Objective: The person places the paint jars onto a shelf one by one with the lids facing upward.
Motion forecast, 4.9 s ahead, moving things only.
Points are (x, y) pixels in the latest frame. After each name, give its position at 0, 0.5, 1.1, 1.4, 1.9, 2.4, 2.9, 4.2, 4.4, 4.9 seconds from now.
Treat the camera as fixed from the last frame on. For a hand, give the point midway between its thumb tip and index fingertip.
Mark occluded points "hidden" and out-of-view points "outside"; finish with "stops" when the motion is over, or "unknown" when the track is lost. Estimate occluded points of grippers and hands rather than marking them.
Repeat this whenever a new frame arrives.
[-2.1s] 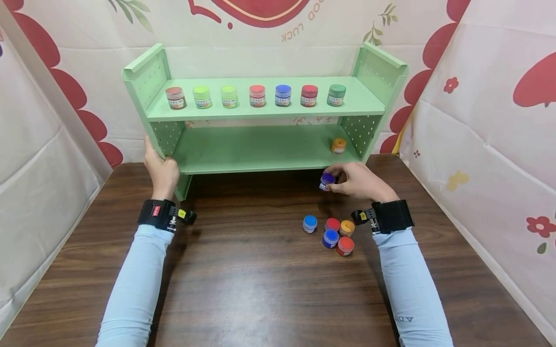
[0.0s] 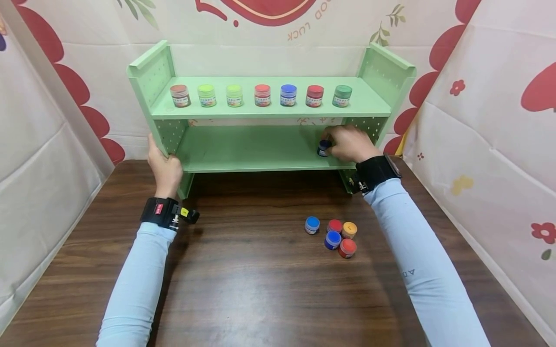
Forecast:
right hand: (334, 145) (332, 143) (339, 162) (335, 184) (321, 212) (318, 222) (319, 223) (318, 214) stops

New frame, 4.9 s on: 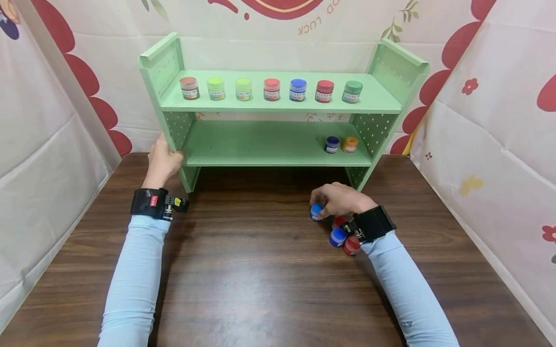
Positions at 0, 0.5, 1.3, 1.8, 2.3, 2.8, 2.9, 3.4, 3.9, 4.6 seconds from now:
light blue paint jar: (317, 212) (315, 209) (317, 192) (320, 153) (316, 144) stops
right hand: (323, 212) (322, 206) (325, 189) (328, 152) (322, 142) (318, 142) (318, 142) (319, 134) (328, 161) (343, 203)

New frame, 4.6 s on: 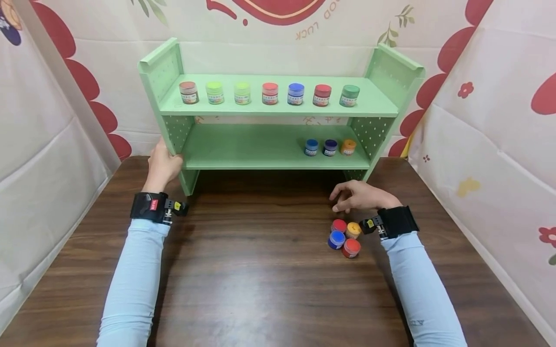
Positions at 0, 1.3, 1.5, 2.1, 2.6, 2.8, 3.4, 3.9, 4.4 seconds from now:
crimson red paint jar: (339, 227) (338, 225) (338, 223) (332, 209) (332, 208) (334, 208) stops
right hand: (341, 205) (347, 219) (347, 217) (344, 202) (343, 205) (343, 205) (343, 205) (344, 204) (344, 200)

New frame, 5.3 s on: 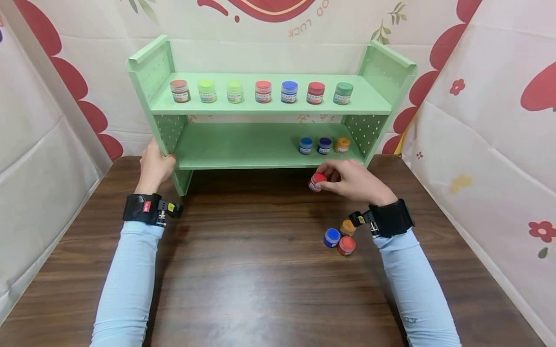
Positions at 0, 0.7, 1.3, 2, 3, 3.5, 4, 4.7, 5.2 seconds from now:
crimson red paint jar: (317, 182) (289, 145) stops
yellow-orange paint jar: (347, 227) (347, 227) (347, 227) (347, 227) (347, 227) (347, 227) (347, 227) (344, 222) (335, 207)
right hand: (327, 181) (297, 147) (294, 146) (294, 141) (332, 187) (335, 201) (350, 214) (350, 211) (345, 200)

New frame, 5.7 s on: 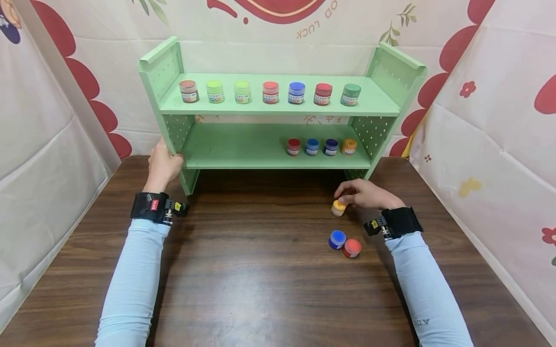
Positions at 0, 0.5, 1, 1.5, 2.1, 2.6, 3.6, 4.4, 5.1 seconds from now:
yellow-orange paint jar: (339, 207) (339, 207) (339, 206) (339, 204) (337, 202) (325, 192) (275, 143) stops
right hand: (346, 200) (344, 209) (345, 207) (345, 201) (345, 199) (331, 192) (279, 144) (279, 144) (305, 168)

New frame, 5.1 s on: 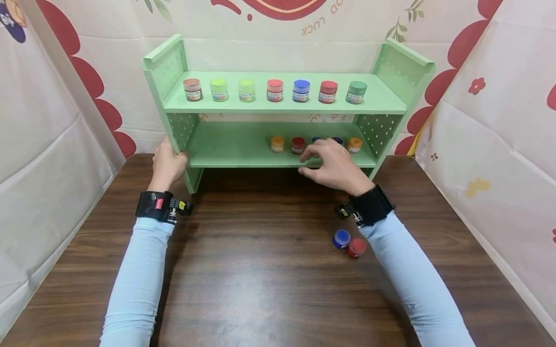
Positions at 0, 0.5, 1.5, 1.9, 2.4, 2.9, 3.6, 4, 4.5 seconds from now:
royal blue paint jar: (341, 239) (341, 239) (341, 239) (341, 238) (341, 222) (340, 212) stops
right hand: (309, 167) (327, 200) (349, 227) (346, 231) (350, 215) (346, 206) stops

